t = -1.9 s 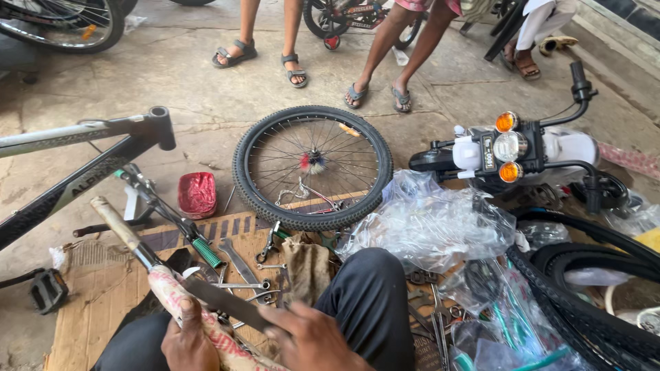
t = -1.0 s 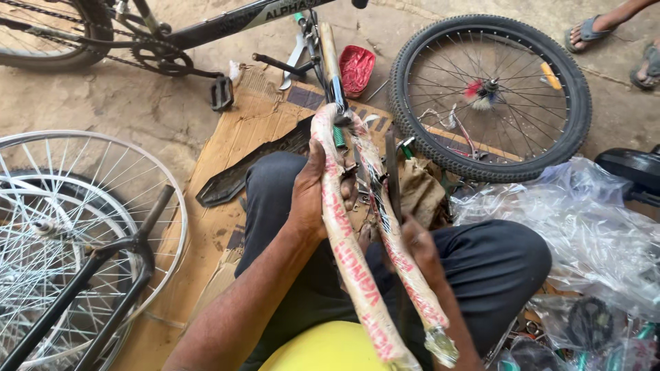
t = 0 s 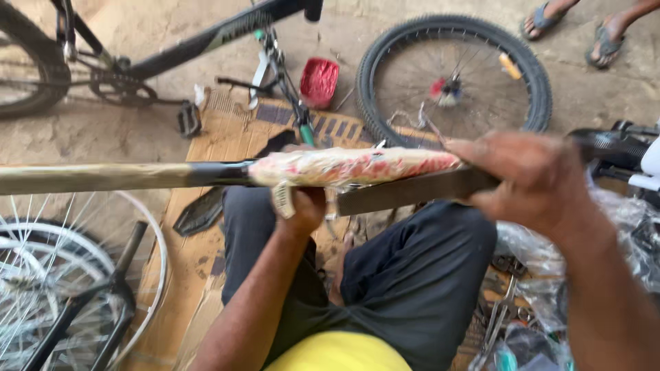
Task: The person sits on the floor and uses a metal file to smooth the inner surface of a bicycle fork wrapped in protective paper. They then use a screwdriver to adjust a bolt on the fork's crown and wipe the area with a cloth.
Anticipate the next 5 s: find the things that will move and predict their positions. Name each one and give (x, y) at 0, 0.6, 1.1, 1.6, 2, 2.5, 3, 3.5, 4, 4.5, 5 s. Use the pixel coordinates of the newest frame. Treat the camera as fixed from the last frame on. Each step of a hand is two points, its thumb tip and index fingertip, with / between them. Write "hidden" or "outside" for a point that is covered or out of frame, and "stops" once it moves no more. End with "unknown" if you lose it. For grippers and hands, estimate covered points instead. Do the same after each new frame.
paper-wrapped bicycle fork: (320, 167) (330, 111) (336, 118) (318, 119) (320, 121) (323, 123) (340, 113) (304, 91) (328, 91) (328, 99) (317, 112)
flat metal file: (454, 185) (427, 246) (374, 233) (367, 213) (350, 208) (418, 256) (336, 186) (342, 219) (335, 201) (320, 181) (372, 237)
left hand: (298, 182)/(310, 158) (272, 118)/(288, 131) (268, 120)/(286, 137) (275, 126)/(283, 139) (272, 129)/(284, 152) (258, 129)/(277, 143) (254, 127)/(273, 142) (232, 130)/(252, 126) (232, 127)/(254, 137) stops
right hand: (463, 172)/(453, 141) (407, 255)/(416, 221) (370, 253)/(372, 213) (378, 253)/(367, 209) (368, 241)/(359, 200) (418, 285)/(418, 241) (341, 218)/(345, 182) (342, 232)/(340, 196) (342, 226)/(342, 187) (329, 209)/(324, 166) (381, 262)/(374, 218)

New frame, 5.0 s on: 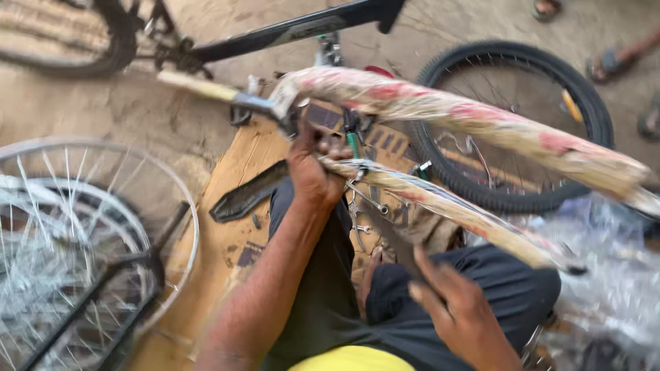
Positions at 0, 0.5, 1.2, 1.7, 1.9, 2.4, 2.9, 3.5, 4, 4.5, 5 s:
paper-wrapped bicycle fork: (387, 124) (414, 128) (385, 135) (373, 127) (388, 136) (410, 124) (345, 124) (347, 98) (367, 90) (347, 192) (338, 203)
flat metal file: (410, 263) (417, 261) (405, 237) (419, 281) (417, 295) (376, 203) (396, 198) (397, 187) (446, 210) (444, 242) (386, 219)
left hand: (298, 116)/(319, 128) (312, 121)/(331, 137) (329, 126)/(346, 135) (315, 117)/(332, 136) (308, 116)/(329, 131) (317, 119)/(331, 135) (343, 136)/(349, 144) (371, 141)/(375, 144) (382, 129)/(376, 130) (344, 112)/(367, 130) (327, 107)/(347, 124)
right hand: (413, 290)/(417, 245) (407, 284)/(422, 247) (413, 279)/(415, 230) (411, 309)/(422, 258) (408, 318)/(422, 276) (368, 226)/(388, 185) (401, 182)/(391, 162) (407, 165)/(389, 183) (465, 201)/(443, 179) (425, 261)/(444, 235) (376, 229)/(389, 209)

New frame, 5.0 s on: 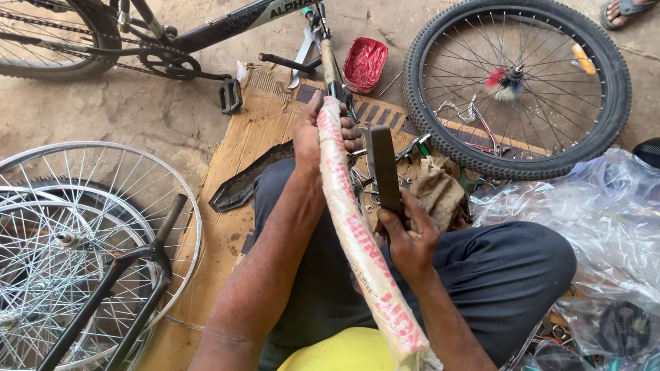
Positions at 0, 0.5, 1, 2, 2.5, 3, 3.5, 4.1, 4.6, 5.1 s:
paper-wrapped bicycle fork: (340, 191) (355, 194) (355, 187) (349, 182) (356, 207) (361, 180) (365, 92) (377, 83) (372, 87) (379, 93)
flat metal file: (392, 201) (383, 194) (389, 169) (407, 161) (399, 161) (392, 200) (525, 136) (368, 212) (359, 193) (349, 160)
left hand: (314, 92)/(337, 107) (325, 91)/(349, 108) (322, 90)/(347, 108) (310, 87)/(341, 100) (312, 95)/(348, 103) (311, 80)/(359, 88) (328, 84)/(336, 86) (305, 101)/(312, 108) (316, 108)/(319, 105) (313, 110)/(319, 111)
right hand: (382, 213)/(394, 189) (375, 198)/(396, 169) (382, 179)/(398, 150) (399, 170)/(420, 140) (393, 172)/(410, 154) (410, 228)/(383, 200) (497, 158)/(535, 117) (360, 226)/(379, 183) (356, 200)/(367, 161) (348, 187)/(358, 150)

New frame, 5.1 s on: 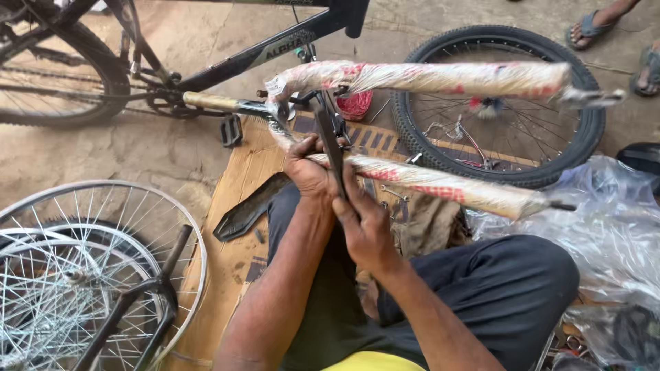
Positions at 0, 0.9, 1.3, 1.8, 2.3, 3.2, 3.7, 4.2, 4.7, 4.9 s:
paper-wrapped bicycle fork: (366, 118) (366, 162) (334, 149) (351, 152) (335, 143) (346, 144) (353, 144) (346, 135) (305, 116) (305, 117)
flat metal file: (340, 180) (437, 214) (399, 209) (396, 223) (380, 250) (417, 215) (413, 211) (399, 209) (424, 218) (426, 221)
left hand: (306, 135)/(311, 137) (351, 143)/(349, 148) (337, 179)/(333, 164) (363, 164)/(351, 142) (341, 151)/(337, 133) (359, 149)/(355, 142) (366, 152)/(358, 148) (361, 139)/(358, 129) (312, 104)/(305, 117) (320, 104)/(309, 114)
right hand: (340, 206)/(349, 171) (422, 202)/(441, 170) (385, 202)/(398, 181) (411, 185)/(399, 191) (365, 226)/(373, 207) (388, 205)/(371, 187) (377, 204)/(369, 195) (368, 198)/(347, 177) (393, 220)/(385, 195) (395, 225)/(385, 201)

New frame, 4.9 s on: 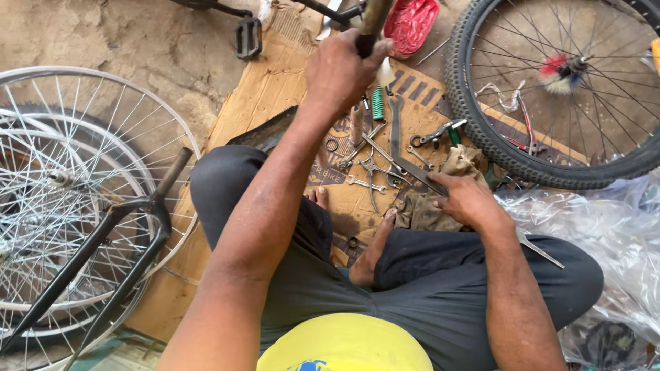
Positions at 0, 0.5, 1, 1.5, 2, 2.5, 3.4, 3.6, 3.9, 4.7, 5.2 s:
paper-wrapped bicycle fork: (365, 57) (384, 69) (374, 85) (377, 91) (380, 86) (384, 86) (383, 78) (384, 78) (385, 78) (385, 77) (396, 88)
flat metal file: (472, 206) (464, 186) (455, 167) (461, 165) (486, 176) (495, 173) (493, 176) (492, 175) (494, 177) (494, 178) (490, 185)
left hand: (390, 43)/(370, 53) (403, 67)/(386, 69) (392, 90)/(378, 91) (390, 88)/(374, 88) (393, 89)/(375, 94) (398, 88)/(378, 93) (399, 72)/(381, 82) (401, 72)/(382, 82) (403, 73)/(383, 82) (419, 71)/(392, 67) (416, 92)/(390, 100)
right hand: (435, 203)/(430, 173) (434, 185)/(430, 150) (418, 177)/(407, 147) (424, 173)/(414, 146) (452, 189)/(442, 159) (457, 184)/(448, 149) (455, 187)/(447, 151) (456, 187)/(446, 151) (456, 189)/(447, 153) (451, 184)/(451, 145) (444, 194)/(438, 159)

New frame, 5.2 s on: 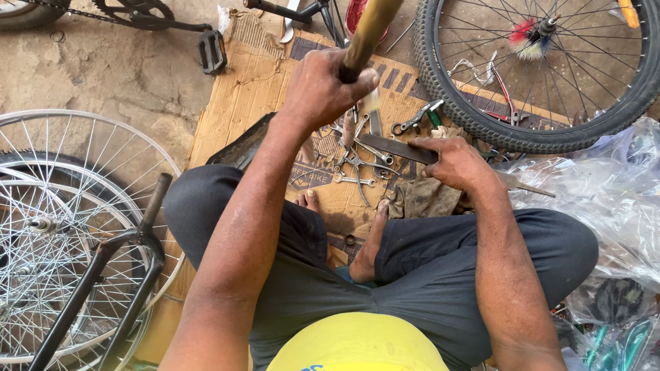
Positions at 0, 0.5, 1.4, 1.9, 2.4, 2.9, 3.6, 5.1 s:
paper-wrapped bicycle fork: (353, 77) (349, 86) (355, 70) (358, 71) (360, 84) (329, 81) (338, 93) (371, 128)
flat metal file: (452, 164) (454, 163) (447, 175) (428, 183) stops
left hand: (373, 79)/(350, 90) (374, 94)/(365, 79) (381, 69)/(366, 53) (384, 71)/(368, 56) (389, 83)/(357, 92) (312, 5)/(315, 36) outside/(294, 1) (397, 75)/(366, 4)
right hand: (422, 174)/(412, 141) (431, 172)/(407, 145) (428, 182)/(412, 159) (406, 157)/(401, 135) (372, 136)/(377, 114) (383, 125)/(387, 114) (394, 135)/(384, 143) (372, 144)/(381, 151)

